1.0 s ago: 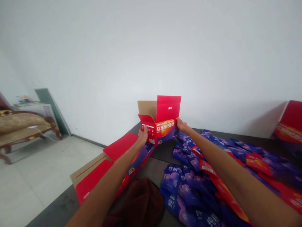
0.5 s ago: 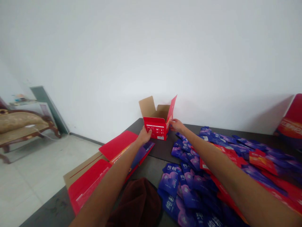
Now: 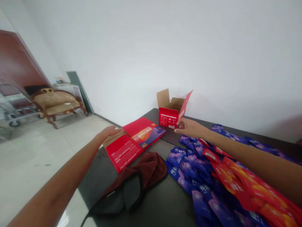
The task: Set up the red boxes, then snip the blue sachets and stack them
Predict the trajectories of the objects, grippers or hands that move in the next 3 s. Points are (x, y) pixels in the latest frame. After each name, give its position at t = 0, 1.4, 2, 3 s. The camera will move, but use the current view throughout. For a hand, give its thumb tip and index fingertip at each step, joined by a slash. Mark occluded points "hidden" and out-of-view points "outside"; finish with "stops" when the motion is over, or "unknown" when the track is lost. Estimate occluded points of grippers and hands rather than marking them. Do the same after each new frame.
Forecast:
medium red cardboard box: (133, 141) (101, 108) hidden hidden
left hand: (122, 129)/(120, 127) (53, 71)/(40, 77) unknown
right hand: (175, 130)/(176, 125) (224, 166)/(215, 135) unknown

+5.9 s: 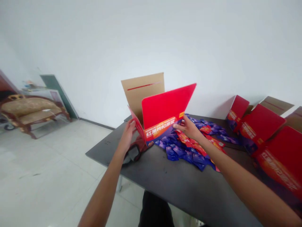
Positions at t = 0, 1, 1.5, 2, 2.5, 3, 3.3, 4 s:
medium red cardboard box: (156, 120) (142, 118) (143, 119) (144, 118) (145, 116) (145, 115) stops
left hand: (135, 121)/(136, 120) (133, 124)/(131, 125) (136, 128)/(135, 126) (136, 130)/(136, 125) (138, 130)/(138, 124) (139, 131)/(139, 123) (139, 130)/(139, 122) (132, 136)/(131, 133)
right hand: (173, 125)/(174, 115) (154, 121)/(156, 115) (152, 123)/(153, 121) (153, 126)/(153, 120) (151, 125)/(153, 122) (152, 126)/(153, 123) (152, 125)/(153, 123) (200, 152)/(196, 137)

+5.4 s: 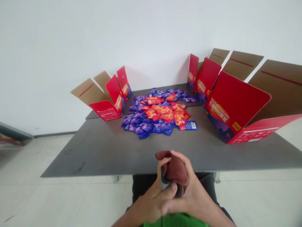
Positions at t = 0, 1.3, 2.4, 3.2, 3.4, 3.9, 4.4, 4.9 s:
maroon and grey cloth: (173, 172) (202, 170) (204, 167) (203, 167) (203, 168) (203, 168) (206, 157) (167, 160)
blue sachet: (143, 134) (145, 129) (167, 146) (166, 150) (165, 153) (169, 140) (169, 154) (168, 145)
left hand: (173, 185)/(172, 159) (143, 123)/(147, 119) (171, 148)/(166, 134) (170, 149)/(171, 138) (170, 152)/(172, 138) (168, 150)/(171, 154) (168, 179)/(169, 170) (163, 180)/(168, 175)
right hand: (165, 213)/(172, 154) (203, 159)/(201, 143) (205, 158)/(206, 142) (204, 161)/(205, 143) (204, 161)/(205, 143) (205, 161)/(206, 143) (207, 147)/(209, 133) (164, 167)/(157, 160)

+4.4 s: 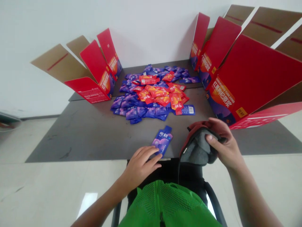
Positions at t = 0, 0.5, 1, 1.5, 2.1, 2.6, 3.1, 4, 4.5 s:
maroon and grey cloth: (201, 144) (156, 144) (158, 135) (165, 123) (167, 124) (165, 127) (162, 134) (158, 139) (158, 136)
blue sachet: (162, 142) (164, 132) (158, 147) (160, 142) (160, 142) (159, 143) (158, 147) (158, 151) (157, 148)
right hand: (205, 135)/(209, 120) (156, 154)/(148, 147) (156, 142)/(151, 132) (165, 129)/(159, 120) (166, 131)/(160, 123) (165, 132)/(161, 125) (162, 139)/(158, 132) (160, 145)/(154, 136) (160, 142)/(155, 132)

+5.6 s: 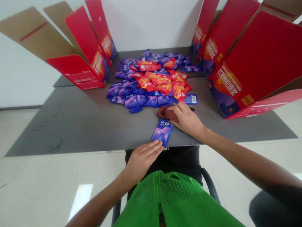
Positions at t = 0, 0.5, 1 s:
maroon and grey cloth: (169, 113) (164, 121) (162, 125)
blue sachet: (162, 132) (161, 136) (160, 139)
right hand: (169, 119)/(167, 112) (164, 128)/(163, 119) (162, 133)/(161, 125)

